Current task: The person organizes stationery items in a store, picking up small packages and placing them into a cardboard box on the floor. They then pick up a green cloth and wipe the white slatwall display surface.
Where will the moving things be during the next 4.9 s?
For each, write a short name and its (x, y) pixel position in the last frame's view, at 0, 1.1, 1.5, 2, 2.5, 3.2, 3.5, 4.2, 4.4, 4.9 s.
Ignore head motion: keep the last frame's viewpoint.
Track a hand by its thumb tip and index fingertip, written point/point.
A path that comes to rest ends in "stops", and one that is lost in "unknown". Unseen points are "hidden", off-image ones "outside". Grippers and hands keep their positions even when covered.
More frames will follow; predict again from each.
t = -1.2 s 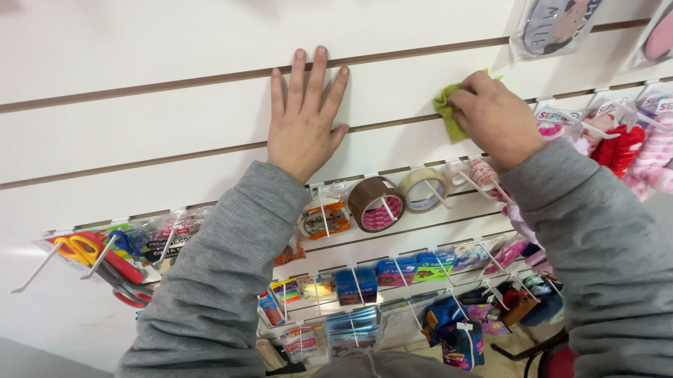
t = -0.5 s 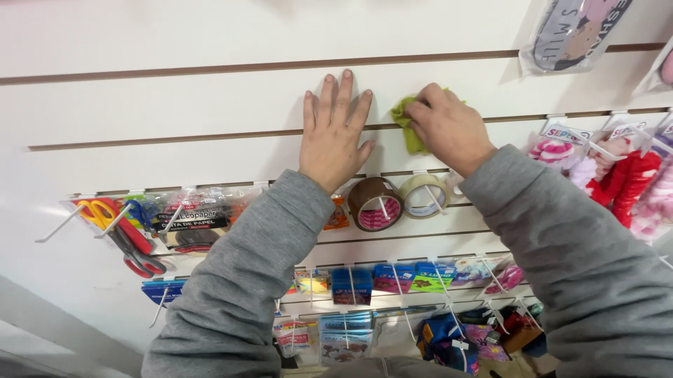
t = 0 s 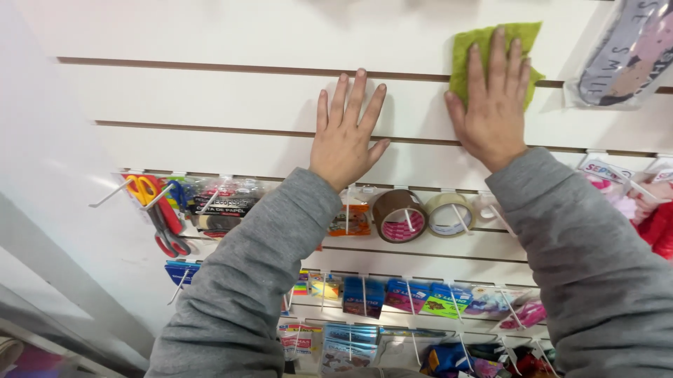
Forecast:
green cleaning cloth: (494, 65) (179, 31) (155, 29) (109, 73) (211, 115) (191, 126) (172, 135) (273, 140) (319, 146) (440, 151)
left hand: (386, 143)/(381, 85) (145, 128)/(82, 77) (117, 148)/(55, 103) (121, 157)/(68, 113) (136, 161)/(112, 128) (124, 161)/(107, 135) (140, 163)/(121, 138) (178, 164)/(170, 139) (250, 189)/(249, 165) (362, 182)/(362, 166)
right hand: (451, 92)/(474, 53) (164, 74)/(145, 18) (140, 55)/(119, 11) (117, 106)/(87, 84) (210, 146)/(189, 127) (196, 154)/(170, 140) (173, 167)/(157, 154) (271, 161)/(264, 156) (311, 163)/(307, 161) (444, 162)/(437, 162)

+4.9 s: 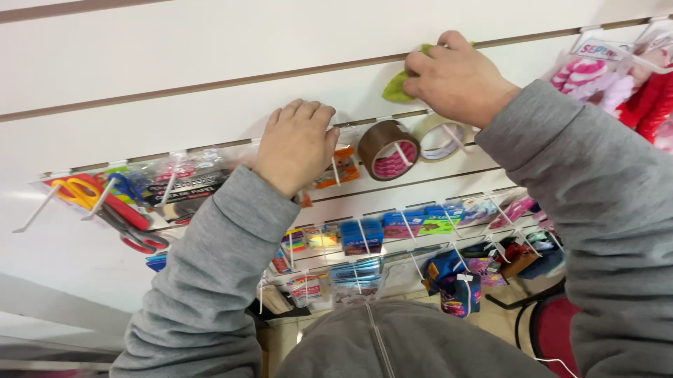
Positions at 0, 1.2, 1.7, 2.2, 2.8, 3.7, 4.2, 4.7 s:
green cleaning cloth: (416, 76) outside outside outside outside (260, 119) (452, 78) (529, 46)
left hand: (335, 133)/(330, 113) (369, 126)/(350, 74) (323, 156)/(297, 91) (174, 188)/(124, 127) (13, 228)/outside (205, 242)/(193, 213) (359, 203)/(350, 175) (366, 233)/(351, 209)
right hand: (423, 88)/(415, 90) outside (314, 31)/outside (129, 45)/outside outside (253, 159)/(236, 149) (434, 111)/(417, 103) (520, 72)/(503, 63)

